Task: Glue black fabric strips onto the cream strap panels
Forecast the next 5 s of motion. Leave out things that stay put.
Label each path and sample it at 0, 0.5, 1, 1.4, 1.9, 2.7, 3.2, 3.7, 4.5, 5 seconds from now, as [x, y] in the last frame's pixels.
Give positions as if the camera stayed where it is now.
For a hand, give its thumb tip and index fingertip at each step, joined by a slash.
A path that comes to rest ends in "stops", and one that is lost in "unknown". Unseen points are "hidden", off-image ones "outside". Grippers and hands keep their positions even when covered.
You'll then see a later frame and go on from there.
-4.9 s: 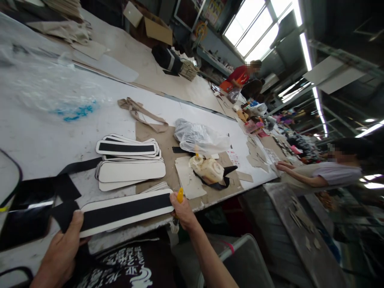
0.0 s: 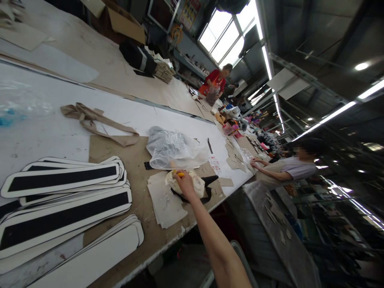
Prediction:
yellow-handled glue brush: [179, 174] [188, 174] [193, 194] outside outside [144, 249] outside outside outside [128, 260]
right hand: [176, 174]/[176, 175] [185, 172]/[182, 173] [189, 187]/[186, 190] [83, 286]/outside outside/[83, 287] [141, 245]/[137, 242] outside/[105, 283] outside outside [110, 259]/[110, 251]

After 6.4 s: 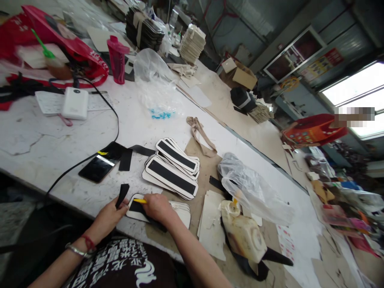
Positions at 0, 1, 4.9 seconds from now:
yellow-handled glue brush: [141, 201] [183, 214] [199, 224]
bunch of black fabric strips: [122, 195] [125, 194] [132, 203]
black fabric strip: [150, 214] [157, 213] [164, 213]
left hand: [129, 205]/[127, 203] [135, 203]/[128, 205] [141, 206]/[130, 205]
right hand: [144, 204]/[145, 203] [180, 217]/[182, 218] [197, 221]/[195, 217]

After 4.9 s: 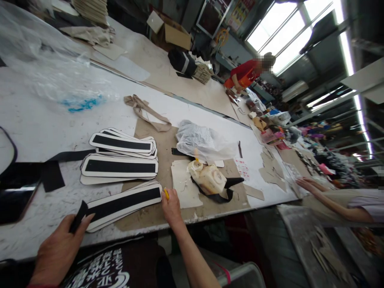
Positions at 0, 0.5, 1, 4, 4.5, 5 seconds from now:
yellow-handled glue brush: [167, 194] [172, 194] [173, 194] [208, 165] [201, 181] [189, 185]
cream strap panel: [124, 206] [121, 209] [125, 208] [120, 167] stops
bunch of black fabric strips: [79, 218] [67, 219] [52, 221] hidden hidden [65, 219]
black fabric strip: [124, 206] [121, 209] [125, 207] [121, 167] stops
right hand: [164, 193]/[162, 191] [163, 192]/[164, 196] [164, 192]/[164, 197] [205, 163]/[203, 164] [198, 179]/[195, 178] [192, 181]/[188, 182]

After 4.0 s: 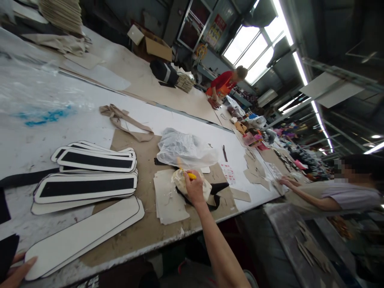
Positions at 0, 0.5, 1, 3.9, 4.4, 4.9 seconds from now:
yellow-handled glue brush: [190, 175] [183, 193] [168, 200] [132, 231] [76, 245] [17, 271]
bunch of black fabric strips: hidden hidden outside [5, 255] outside outside
right hand: [185, 173]/[185, 174] [180, 191]/[177, 190] [171, 195]/[168, 196] [128, 227]/[127, 222] [66, 243]/[62, 241] outside/[2, 276]

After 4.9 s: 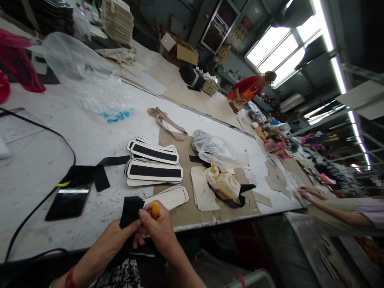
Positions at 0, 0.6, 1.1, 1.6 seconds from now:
yellow-handled glue brush: [155, 211] [164, 216] [201, 214] [194, 216]
bunch of black fabric strips: [130, 216] [129, 218] [115, 219] [123, 204]
black fabric strip: hidden [147, 213] [189, 216] [185, 222]
left hand: [144, 216]/[145, 235] [144, 221]/[145, 233] [134, 223]/[127, 232] [132, 209]/[127, 209]
right hand: [140, 212]/[145, 213] [154, 211]/[156, 214] [194, 206]/[193, 207] [187, 213]/[189, 222]

